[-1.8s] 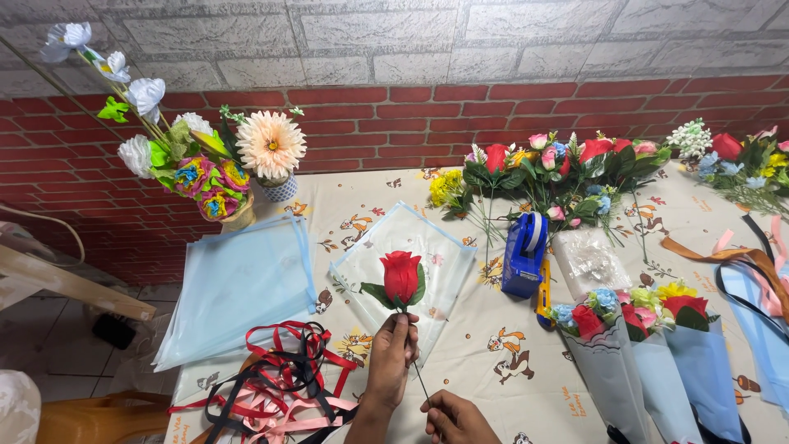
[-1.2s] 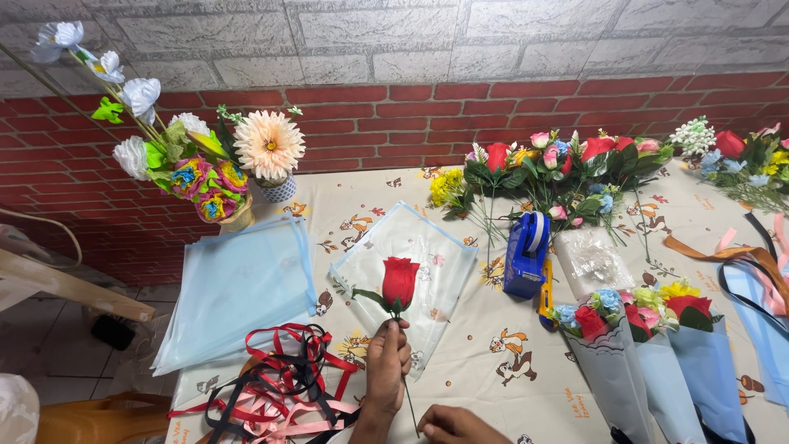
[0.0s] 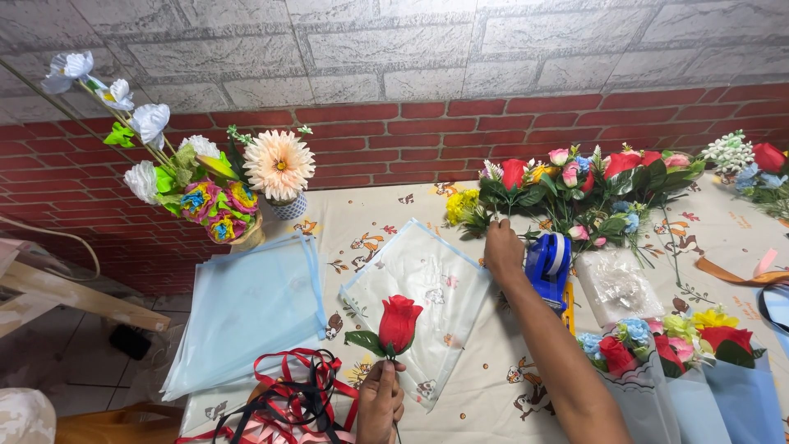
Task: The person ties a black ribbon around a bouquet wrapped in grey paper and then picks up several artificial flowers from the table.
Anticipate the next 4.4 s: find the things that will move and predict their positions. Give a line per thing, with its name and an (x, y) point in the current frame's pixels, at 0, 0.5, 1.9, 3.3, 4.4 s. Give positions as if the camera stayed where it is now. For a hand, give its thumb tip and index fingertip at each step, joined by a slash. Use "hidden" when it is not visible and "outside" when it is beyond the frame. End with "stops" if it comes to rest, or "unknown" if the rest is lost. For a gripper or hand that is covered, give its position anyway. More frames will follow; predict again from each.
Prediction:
red artificial rose: (397, 326) (394, 322) (386, 338) (409, 345) (437, 357)
yellow artificial flower sprig: (460, 207) (451, 193) (462, 330) (499, 340) (480, 346)
yellow artificial flower sprig: (469, 201) (464, 185) (505, 340) (542, 374) (527, 372)
left hand: (388, 362)/(403, 367) (392, 362)/(409, 361) (398, 383)/(408, 388) (428, 391)/(426, 392) (454, 406)/(449, 408)
right hand: (500, 243)/(495, 233) (487, 218)/(484, 218) (476, 405)/(475, 395) (468, 404)/(472, 413) (459, 410)/(462, 397)

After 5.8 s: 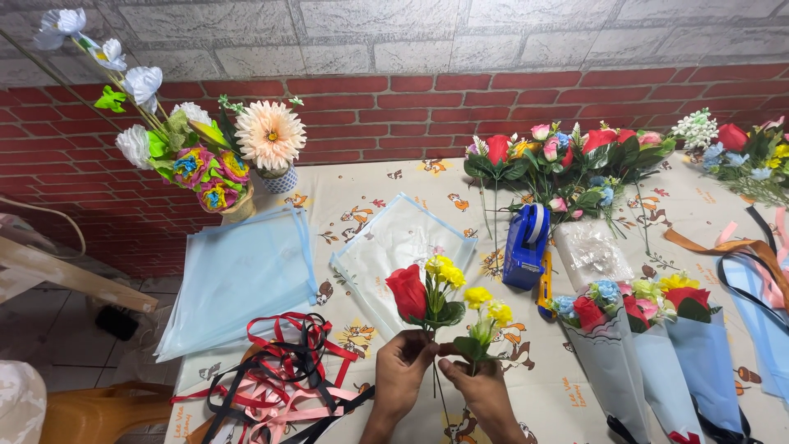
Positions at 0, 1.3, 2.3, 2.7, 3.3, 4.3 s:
red artificial rose: (409, 295) (407, 312) (424, 302) (426, 308) (441, 311) (449, 314)
yellow artificial flower sprig: (444, 275) (404, 284) (377, 298) (380, 300) (393, 303) (401, 309)
yellow artificial flower sprig: (488, 311) (453, 322) (460, 308) (490, 300) (491, 293) (488, 303)
left hand: (439, 342)/(433, 340) (426, 361)/(434, 357) (428, 343)/(423, 350) (433, 344)/(431, 354) (448, 358)/(442, 359) (452, 366)/(449, 367)
right hand: (438, 359)/(437, 348) (429, 386)/(444, 388) (467, 351)/(475, 382) (491, 355)/(464, 350) (465, 352)/(469, 345) (450, 355)/(453, 340)

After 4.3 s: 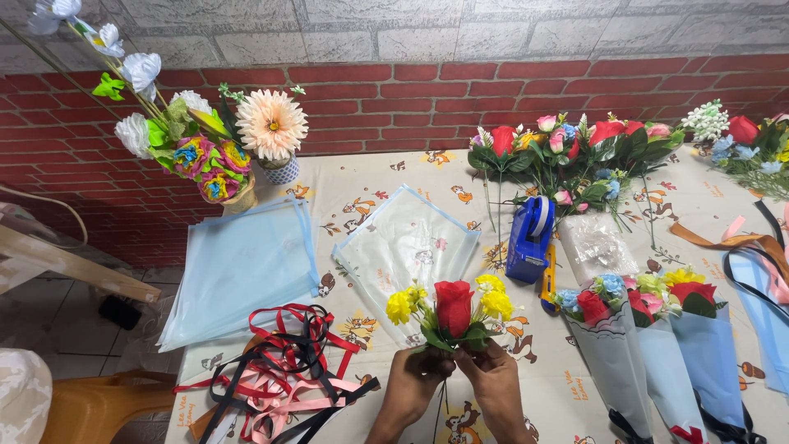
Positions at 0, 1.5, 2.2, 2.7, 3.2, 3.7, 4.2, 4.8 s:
red artificial rose: (452, 310) (431, 287) (430, 288) (432, 282) (435, 286) (449, 286) (461, 291) (466, 298)
yellow artificial flower sprig: (404, 305) (392, 288) (393, 288) (395, 285) (397, 286) (410, 278) (425, 278) (433, 288)
yellow artificial flower sprig: (492, 300) (462, 275) (461, 274) (458, 268) (465, 273) (481, 277) (493, 287) (501, 303)
left hand: (455, 362)/(452, 363) (444, 334)/(443, 340) (434, 337)/(445, 343) (441, 338)/(449, 343) (444, 347)/(454, 355) (447, 350)/(458, 352) (442, 357)/(453, 365) (448, 362)/(452, 378)
right hand: (453, 351)/(457, 336) (436, 363)/(432, 379) (434, 362)/(432, 378) (438, 358)/(428, 362) (436, 364)/(429, 372) (450, 345)/(439, 346) (444, 343)/(426, 341) (447, 354)/(441, 361)

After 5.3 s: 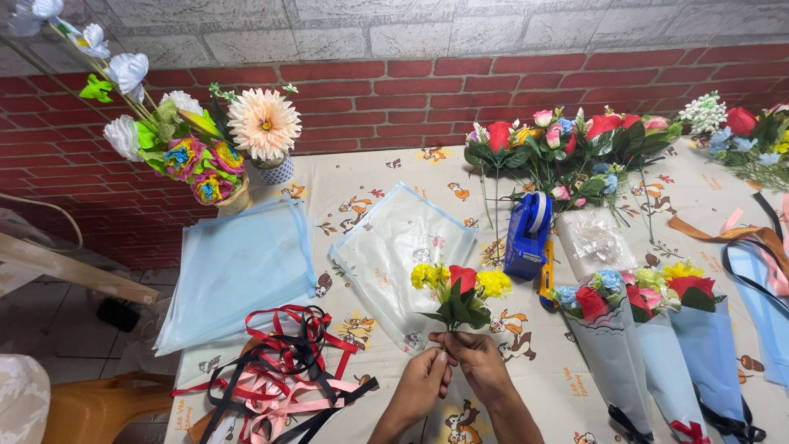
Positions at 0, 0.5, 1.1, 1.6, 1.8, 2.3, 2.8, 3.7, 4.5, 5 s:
red artificial rose: (461, 284) (443, 281) (445, 279) (440, 275) (439, 275) (441, 279) (446, 280) (454, 280) (427, 292) (428, 291)
yellow artificial flower sprig: (429, 277) (414, 281) (417, 277) (412, 273) (411, 274) (412, 278) (417, 278) (424, 278) (424, 272) (432, 275)
yellow artificial flower sprig: (493, 284) (471, 271) (475, 270) (468, 267) (469, 267) (471, 273) (475, 274) (483, 276) (460, 272) (465, 274)
left hand: (444, 352)/(452, 367) (440, 348)/(448, 359) (438, 345)/(436, 359) (434, 341)/(432, 358) (434, 341)/(431, 358) (436, 345)/(434, 362) (438, 346)/(436, 363) (446, 346)/(443, 364) (432, 341)/(435, 359) (435, 344)/(442, 356)
right hand: (445, 338)/(435, 341) (438, 334)/(428, 337) (439, 333)/(429, 338) (476, 323)/(467, 333) (540, 291)/(527, 303) (533, 248)/(533, 253) (536, 252)/(535, 256) (534, 270)/(535, 274) (448, 346)/(449, 329) (442, 335)/(449, 323)

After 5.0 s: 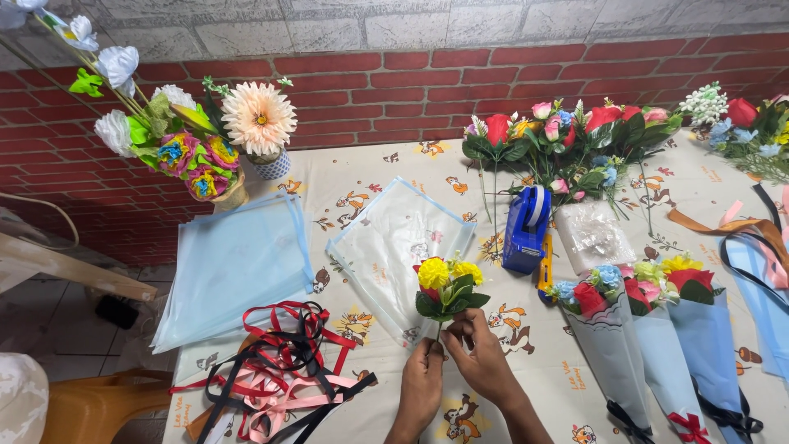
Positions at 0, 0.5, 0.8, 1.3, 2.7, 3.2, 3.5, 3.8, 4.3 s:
red artificial rose: (430, 290) (430, 283) (429, 281) (430, 281) (451, 288) stops
yellow artificial flower sprig: (434, 274) (441, 275) (447, 276) (452, 278) (487, 290) stops
yellow artificial flower sprig: (467, 273) (469, 275) (471, 275) hidden (430, 266) stops
right hand: (445, 334)/(452, 323) (440, 333)/(450, 323) (440, 329)/(455, 327) (442, 336)/(444, 341) (443, 333)/(439, 343) (444, 337)/(436, 341) (444, 334)/(442, 349) (443, 335)/(443, 350) (445, 337)/(434, 336)

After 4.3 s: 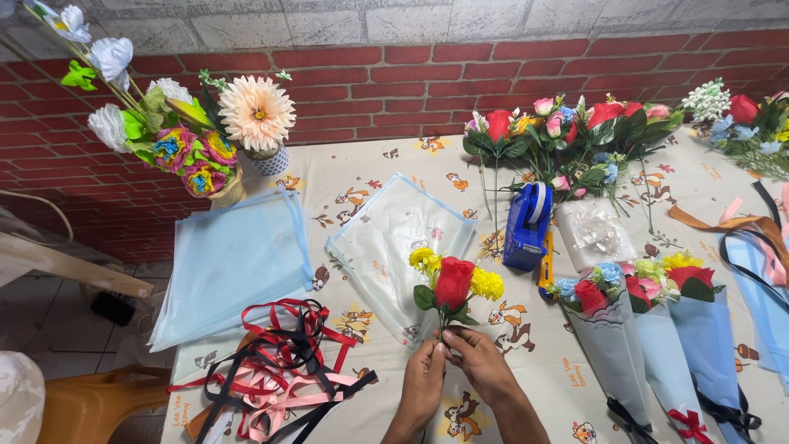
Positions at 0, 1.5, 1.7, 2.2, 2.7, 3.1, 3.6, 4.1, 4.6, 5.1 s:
red artificial rose: (452, 285) (449, 284) (448, 284) (446, 280) (437, 278) (434, 278) (422, 281) (427, 282) (440, 271) (476, 287)
yellow artificial flower sprig: (486, 285) (474, 282) (471, 282) (472, 278) (470, 274) (472, 271) (451, 278) (411, 275) (410, 271) (447, 267)
yellow artificial flower sprig: (424, 260) (419, 260) (417, 260) (414, 257) (410, 257) (406, 254) (446, 257) (458, 264) (469, 262) (472, 259)
left hand: (441, 344)/(444, 352) (459, 343)/(463, 355) (458, 343)/(463, 357) (459, 341)/(464, 357) (456, 342)/(461, 360) (447, 344)/(452, 362) (442, 343)/(448, 364) (437, 352)/(437, 365) (440, 344)/(448, 362) (443, 349)/(444, 366)

